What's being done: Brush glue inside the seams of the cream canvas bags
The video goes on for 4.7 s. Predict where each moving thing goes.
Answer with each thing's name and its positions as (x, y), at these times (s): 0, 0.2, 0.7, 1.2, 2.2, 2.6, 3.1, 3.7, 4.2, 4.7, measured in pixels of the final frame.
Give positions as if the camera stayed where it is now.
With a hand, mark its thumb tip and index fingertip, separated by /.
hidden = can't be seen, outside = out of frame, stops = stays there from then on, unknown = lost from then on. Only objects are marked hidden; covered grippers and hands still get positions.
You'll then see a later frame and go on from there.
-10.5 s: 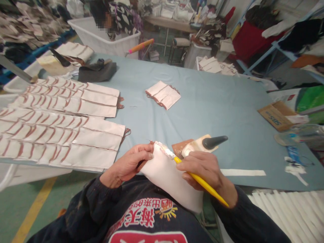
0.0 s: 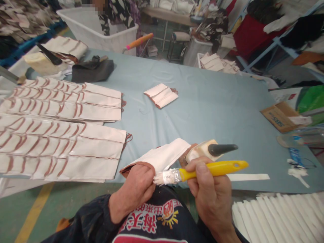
yellow-handled glue brush: (201, 171) (206, 163) (195, 196) (223, 178) (242, 210) (220, 180) (211, 143) (218, 222) (197, 233) (222, 210)
cream canvas bag with brown lining: (158, 159) (159, 158) (172, 166) (164, 168) (168, 177) (171, 180) (171, 172) (154, 180) (157, 168) (161, 162)
left hand: (150, 176)/(156, 183) (153, 169)/(155, 180) (166, 163)/(156, 172) (160, 166)/(150, 176) (161, 168)/(151, 172) (164, 170)/(155, 173) (157, 172)/(145, 179) (151, 189)/(149, 201) (158, 182)/(153, 194) (158, 177)/(159, 187)
right hand: (197, 157)/(185, 170) (203, 154)/(190, 164) (182, 180)/(174, 181) (208, 170)/(192, 169) (224, 204)/(201, 188) (206, 177)/(192, 167) (203, 138)/(193, 138) (195, 201)/(186, 199) (185, 225)/(174, 220) (207, 199)/(188, 198)

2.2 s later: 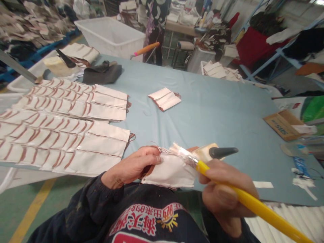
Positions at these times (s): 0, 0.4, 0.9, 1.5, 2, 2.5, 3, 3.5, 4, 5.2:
yellow-handled glue brush: (233, 191) (215, 168) (209, 140) (213, 204) (193, 213) (216, 195) (203, 154) (204, 164) hidden (203, 164)
cream canvas bag with brown lining: (169, 169) (171, 172) (172, 164) (156, 173) (159, 162) (163, 157) (166, 164) (166, 163) (169, 168) (169, 175)
left hand: (163, 161)/(153, 165) (165, 162)/(157, 165) (159, 164)/(147, 171) (153, 181)/(150, 192) (160, 175)/(154, 185) (160, 170)/(160, 180) (161, 163)/(162, 171) (169, 165)/(168, 167) (170, 161)/(169, 167) (170, 165)/(167, 172)
right hand: (218, 186)/(199, 176) (203, 164)/(191, 158) (202, 135)/(193, 135) (193, 186)/(185, 186) (183, 205)/(173, 203) (204, 186)/(186, 185) (202, 148)/(192, 160) (189, 158)/(183, 159) unknown

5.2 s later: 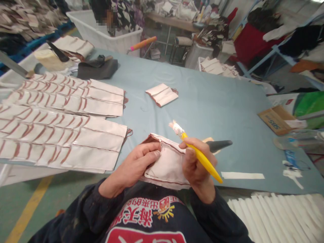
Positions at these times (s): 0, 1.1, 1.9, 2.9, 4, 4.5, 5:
yellow-handled glue brush: (196, 152) (185, 134) (212, 161) (196, 166) (204, 173) (202, 174) (217, 154)
cream canvas bag with brown lining: (165, 164) (164, 154) (162, 154) (161, 153) (161, 151) (159, 153) (161, 145)
left hand: (165, 154)/(162, 161) (160, 164)/(161, 172) (155, 151)/(153, 154) (158, 148)/(151, 156) (158, 146)/(152, 154) (155, 148)/(150, 156) (153, 152)/(152, 158)
right hand: (189, 147)/(182, 142) (186, 130)/(179, 134) (212, 157)/(204, 158) (195, 166)/(191, 162) (210, 174)/(205, 174) (201, 173)/(200, 173) (220, 147)/(208, 151)

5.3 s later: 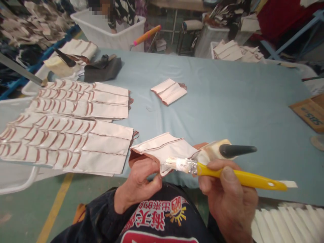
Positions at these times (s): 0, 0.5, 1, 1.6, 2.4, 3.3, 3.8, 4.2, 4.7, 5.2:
yellow-handled glue brush: (225, 174) (207, 178) (231, 180) (204, 185) (231, 179) (217, 174) (217, 151) (211, 151) (214, 205) (219, 212)
cream canvas bag with brown lining: (162, 153) (162, 154) (157, 156) (154, 156) (172, 173) (176, 182) (171, 173) (168, 169) (163, 174) (163, 174)
left hand: (155, 171)/(162, 178) (154, 172)/(156, 182) (158, 170)/(159, 182) (157, 173)/(156, 183) (172, 166)/(171, 166) (175, 172)/(166, 170) (156, 162)/(165, 165) (156, 180)/(157, 188) (154, 183)/(158, 195) (157, 182)/(162, 192)
right hand: (224, 166)/(206, 169) (211, 173)/(195, 177) (220, 169)/(206, 174) (189, 172)/(181, 179) (208, 168)/(198, 170) (203, 167)/(195, 159) (210, 148)/(204, 142) (208, 148)/(201, 144) (202, 192)/(190, 196) (198, 201)/(190, 200)

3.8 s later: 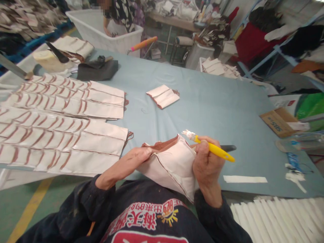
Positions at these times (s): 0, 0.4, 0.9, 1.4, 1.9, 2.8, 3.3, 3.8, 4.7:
yellow-handled glue brush: (208, 145) (203, 145) (207, 185) (211, 191) (215, 175) (209, 165) (207, 178) (250, 180) (199, 166)
cream canvas bag with brown lining: (170, 165) (166, 162) (161, 167) (162, 167) (164, 167) (171, 169) (173, 167) (165, 154) (156, 159)
left hand: (157, 155)/(163, 159) (156, 173)/(156, 180) (153, 176)/(158, 186) (156, 175)/(160, 183) (163, 166)/(168, 168) (166, 163)/(171, 160) (166, 158)/(165, 156) (156, 166)/(161, 173) (159, 178)/(162, 185)
right hand: (203, 142)/(197, 139) (201, 142)/(195, 140) (198, 175)/(187, 181) (194, 184)/(187, 185) (207, 164)/(196, 173) (196, 162)/(188, 163) (193, 171)/(187, 170) (233, 169)/(217, 169) (191, 162)/(184, 170)

